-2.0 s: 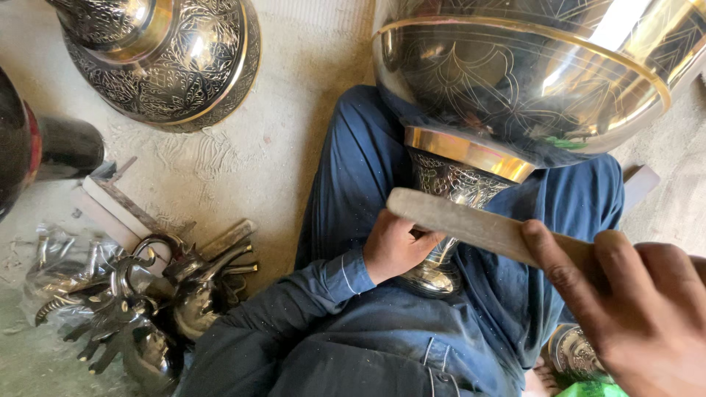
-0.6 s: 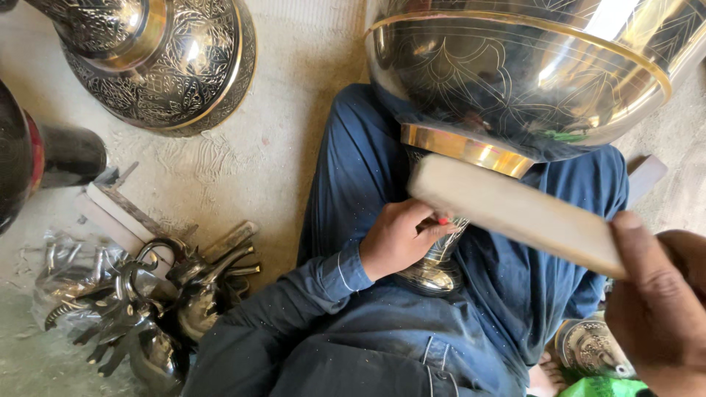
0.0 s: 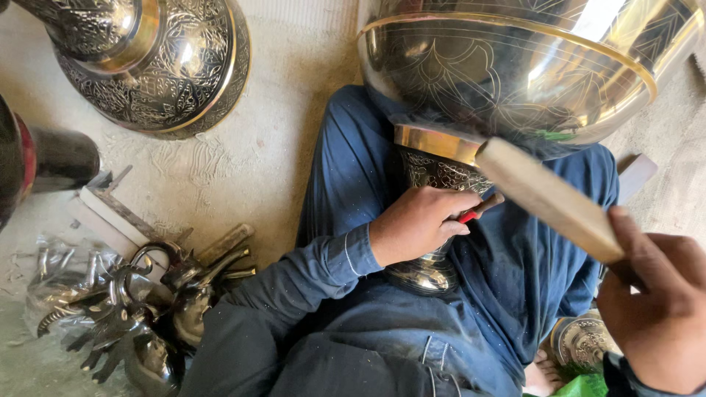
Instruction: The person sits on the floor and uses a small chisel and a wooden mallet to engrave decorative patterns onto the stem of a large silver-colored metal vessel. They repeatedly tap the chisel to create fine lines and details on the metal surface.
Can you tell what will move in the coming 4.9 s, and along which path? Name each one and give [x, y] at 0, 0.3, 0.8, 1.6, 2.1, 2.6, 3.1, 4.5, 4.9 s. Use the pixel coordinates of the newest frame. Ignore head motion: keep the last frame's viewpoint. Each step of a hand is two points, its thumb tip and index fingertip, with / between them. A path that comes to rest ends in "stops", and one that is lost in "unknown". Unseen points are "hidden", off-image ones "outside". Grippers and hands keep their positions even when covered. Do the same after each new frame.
wooden mallet stick: [557, 206] [577, 189] [536, 197] [498, 213] [495, 241] [529, 195] [538, 189] [506, 243] [518, 228]
small chisel with red band: [474, 213] [469, 213] [453, 209] [428, 222] [427, 218] [426, 214] [440, 212] hidden [443, 223]
left hand: [469, 232]/[479, 202] [467, 232]/[470, 211] [456, 225]/[466, 195] [442, 230]/[431, 214] [430, 241]/[431, 226] [437, 227]/[430, 207] [448, 227]/[444, 210] [434, 235]/[437, 222] [453, 236]/[441, 224]
right hand: [618, 267]/[619, 215] [605, 258]/[612, 206] [602, 248]/[593, 197] [596, 259]/[557, 206] [595, 278]/[550, 238] [622, 236]/[592, 192] [611, 246]/[595, 193] [603, 277]/[585, 234] [610, 276]/[586, 230]

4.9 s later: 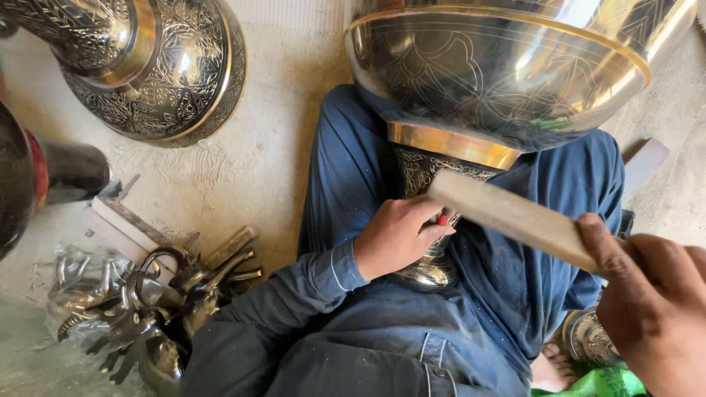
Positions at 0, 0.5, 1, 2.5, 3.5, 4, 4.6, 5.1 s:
wooden mallet stick: [521, 221] [549, 207] [527, 196] [500, 275] [573, 185] [560, 161] [568, 146] [580, 147]
small chisel with red band: [443, 218] [460, 217] [433, 209] [425, 239] [308, 84] outside [341, 53] [353, 109]
large engraved metal vessel with stem: [490, 85] [490, 85] [490, 85] [490, 85] [490, 85] [489, 73] [493, 64] [489, 65]
left hand: [454, 231]/[442, 219] [464, 235]/[467, 206] [444, 223]/[438, 200] [440, 247]/[429, 242] [319, 79]/[332, 81] outside outside [359, 110]/[361, 95]
right hand: [618, 266]/[590, 219] [610, 271]/[609, 214] [603, 250]/[585, 204] [585, 277]/[550, 241] [569, 206]/[581, 199] [551, 188]/[574, 185] [553, 180]/[578, 174] [566, 193]/[584, 185]

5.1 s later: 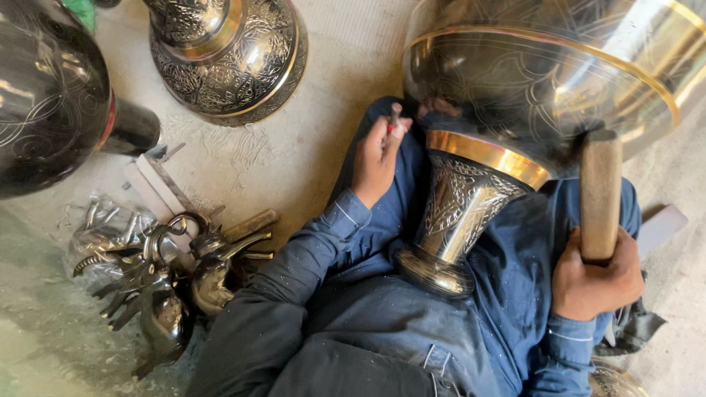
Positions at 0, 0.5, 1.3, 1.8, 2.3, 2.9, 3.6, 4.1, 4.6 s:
wooden mallet stick: [600, 198] [608, 212] [616, 286] [622, 267] [608, 233] [574, 212] [578, 204] [580, 202] [570, 201]
small chisel with red band: [392, 124] [407, 165] [440, 194] [444, 200] [451, 204] [467, 202] [472, 190] [476, 188] [478, 186]
left hand: [398, 125]/[402, 113] [415, 168]/[418, 159] [453, 217]/[451, 187] [452, 220]/[449, 193] [458, 223]/[456, 196] [471, 222]/[470, 192] [477, 213]/[475, 179] [480, 211]/[479, 186] [478, 209]/[484, 184]
right hand: [581, 241]/[600, 235] [583, 252]/[602, 246] [544, 272]/[559, 277] [545, 268]/[560, 273] [550, 282]/[595, 266] [533, 265]/[567, 240] [537, 257]/[561, 237] [539, 255]/[560, 243] [534, 251]/[557, 235]

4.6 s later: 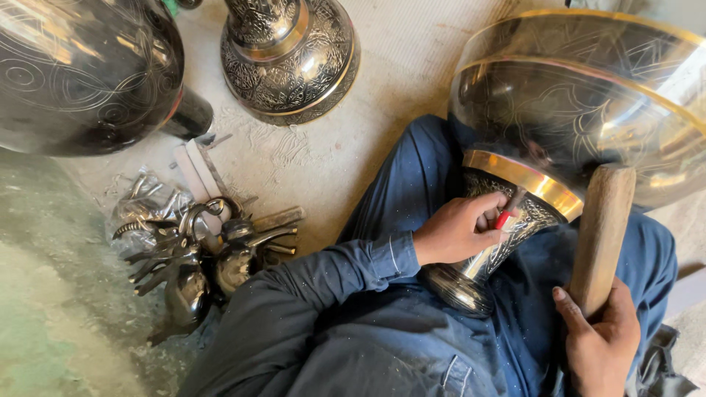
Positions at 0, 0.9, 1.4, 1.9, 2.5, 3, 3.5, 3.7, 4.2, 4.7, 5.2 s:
wooden mallet stick: [600, 245] [623, 276] [605, 277] [632, 288] [598, 279] [593, 274] [584, 272] [583, 270] [586, 269] stops
small chisel with red band: [506, 215] [507, 233] [514, 243] [524, 250] [523, 250] [521, 247] [516, 245] [514, 244] [510, 240] [509, 238] [486, 234]
left hand: [504, 238]/[513, 214] [502, 257]/[516, 227] [496, 261]/[535, 229] [503, 265]/[542, 240] [502, 266]/[538, 241] [501, 264]/[535, 239] [496, 263]/[526, 239] [496, 261]/[526, 236] [497, 259]/[517, 233] [497, 257]/[518, 230] [479, 252]/[495, 222]
right hand: [557, 290]/[582, 278] [562, 328]/[611, 298] [569, 321]/[624, 292] [596, 342]/[636, 307] [575, 328]/[621, 302] [556, 315]/[603, 291] [553, 312]/[594, 288] stops

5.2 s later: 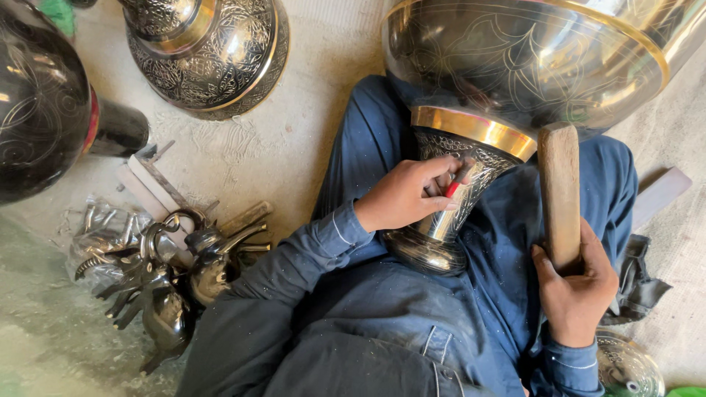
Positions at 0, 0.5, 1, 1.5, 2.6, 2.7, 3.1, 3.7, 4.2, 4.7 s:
wooden mallet stick: [560, 198] [551, 147] [478, 137] [480, 125] [475, 118] [475, 129] [460, 123] [476, 146] [454, 135] [441, 134]
small chisel with red band: [455, 186] [431, 179] [439, 177] [438, 176] [429, 180] [431, 183] [428, 182] [430, 187] [427, 194] [425, 196]
left hand: [451, 206]/[461, 172] [442, 200]/[438, 169] [449, 196]/[445, 174] [449, 195]/[445, 171] [444, 198]/[435, 176] [446, 198]/[435, 179] [443, 200]/[433, 179] [445, 202]/[434, 185] [445, 208]/[427, 196] [442, 207]/[425, 197]
right hand: [536, 248]/[570, 216] [572, 208]/[594, 153] [566, 165]/[521, 117] [565, 158]/[535, 105] [567, 158]/[528, 101] [573, 157]/[527, 111] [564, 150]/[515, 114] [566, 153]/[517, 117] [561, 160]/[506, 120] [548, 161]/[489, 122]

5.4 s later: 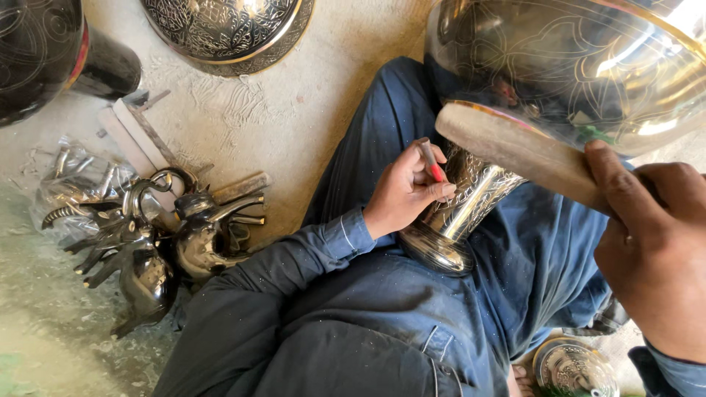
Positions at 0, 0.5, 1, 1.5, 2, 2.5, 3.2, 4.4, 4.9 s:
wooden mallet stick: [529, 157] [510, 182] [504, 162] [554, 195] [575, 223] [610, 237] [609, 248] [571, 163] [533, 184]
small chisel with red band: [435, 169] [440, 202] [440, 189] [478, 202] [492, 200] [499, 204] [502, 211] [467, 187] [463, 191]
left hand: [449, 186]/[440, 162] [443, 190]/[444, 169] [451, 207]/[449, 185] [473, 220]/[494, 180] [475, 222]/[507, 184] [479, 224]/[515, 191] [480, 231]/[507, 211] [471, 205]/[473, 172] [470, 209]/[469, 173]
right hand: [626, 202]/[600, 152] [597, 226]/[591, 149] [560, 205]/[566, 133] [565, 254]/[601, 220] [591, 283]/[619, 249] [581, 293]/[607, 265] [565, 291]/[601, 272] [612, 248]/[599, 191] [611, 242]/[601, 190]

